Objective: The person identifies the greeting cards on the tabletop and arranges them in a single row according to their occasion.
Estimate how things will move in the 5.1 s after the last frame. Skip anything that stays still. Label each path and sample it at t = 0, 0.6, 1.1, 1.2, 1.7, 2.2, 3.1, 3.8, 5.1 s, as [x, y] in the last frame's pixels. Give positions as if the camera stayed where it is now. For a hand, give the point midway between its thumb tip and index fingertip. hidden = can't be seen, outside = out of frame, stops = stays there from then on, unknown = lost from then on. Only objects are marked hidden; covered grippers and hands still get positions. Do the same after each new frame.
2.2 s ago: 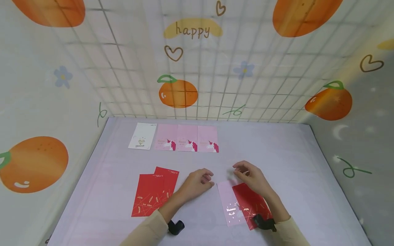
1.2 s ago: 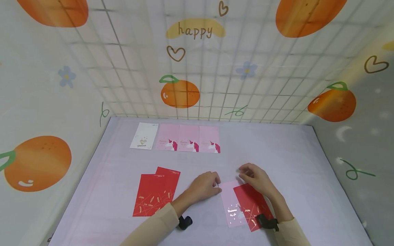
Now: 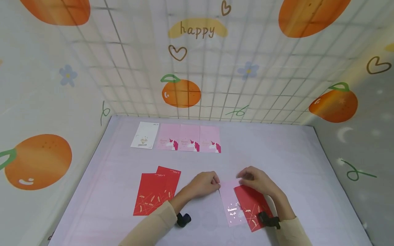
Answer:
pink unicorn greeting card: [233, 202] [232, 200] [231, 195] [230, 193] [227, 190] [225, 186] [225, 176] [225, 176] [217, 162]
left hand: [217, 186] [217, 183] [217, 177] [217, 176] [215, 172] [213, 174] [211, 181] [211, 182] [204, 171]
right hand: [237, 180] [237, 179] [237, 174] [237, 173] [235, 172] [236, 168] [239, 162] [239, 161] [228, 168]

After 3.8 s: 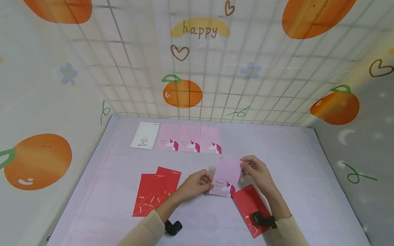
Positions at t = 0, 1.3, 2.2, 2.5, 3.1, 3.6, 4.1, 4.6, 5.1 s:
pink unicorn greeting card: [226, 177] [218, 164] [219, 163] [223, 155] [230, 142] [233, 136] stops
left hand: [212, 183] [205, 172] [206, 169] [210, 162] [217, 149] [221, 143] stops
right hand: [240, 162] [229, 170] [230, 168] [234, 163] [240, 149] [242, 143] stops

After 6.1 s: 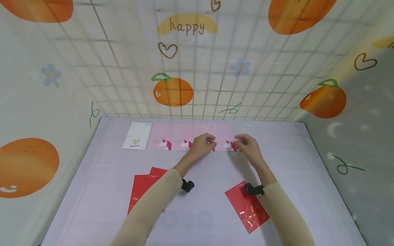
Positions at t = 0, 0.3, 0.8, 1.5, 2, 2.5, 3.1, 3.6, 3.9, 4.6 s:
left hand: [214, 141] [211, 145] [206, 156] [199, 167] [188, 170] [174, 171] [151, 172] [138, 173] [137, 178] [136, 181]
right hand: [233, 139] [233, 141] [232, 150] [227, 159] [215, 163] [199, 163] [180, 170] [167, 175] [161, 177] [159, 179]

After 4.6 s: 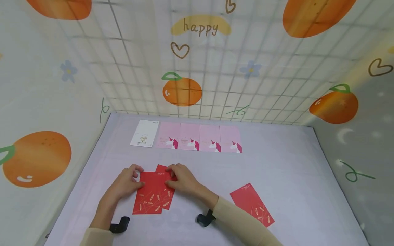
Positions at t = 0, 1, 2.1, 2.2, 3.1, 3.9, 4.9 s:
red greeting card with gold pattern: [150, 192] [151, 192] [160, 189] [163, 187] [192, 182] [205, 183] [210, 174]
left hand: [143, 178] [145, 178] [155, 173] [158, 172] [184, 168] [196, 170] [194, 178]
right hand: [165, 177] [166, 178] [174, 175] [177, 174] [203, 168] [216, 168] [223, 161]

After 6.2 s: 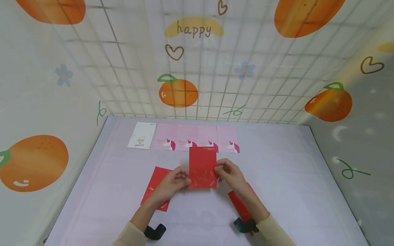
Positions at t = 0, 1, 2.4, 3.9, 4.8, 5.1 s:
red greeting card with gold pattern: [203, 167] [201, 163] [245, 142] [251, 140] stops
left hand: [189, 178] [188, 173] [232, 149] [242, 147] [232, 145] [227, 147]
right hand: [213, 167] [212, 169] [254, 147] [261, 143] [257, 140] [250, 141]

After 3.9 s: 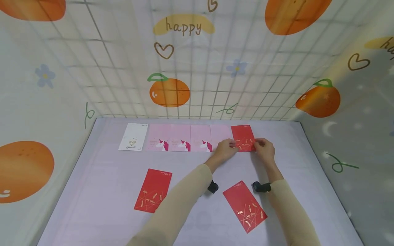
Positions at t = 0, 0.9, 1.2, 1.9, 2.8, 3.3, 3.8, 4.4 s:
left hand: [236, 146] [225, 144] [221, 146] [213, 152] [187, 160] [172, 165] [157, 165] [147, 169]
right hand: [254, 141] [250, 138] [243, 140] [231, 146] [206, 153] [194, 158] [185, 162] [172, 170]

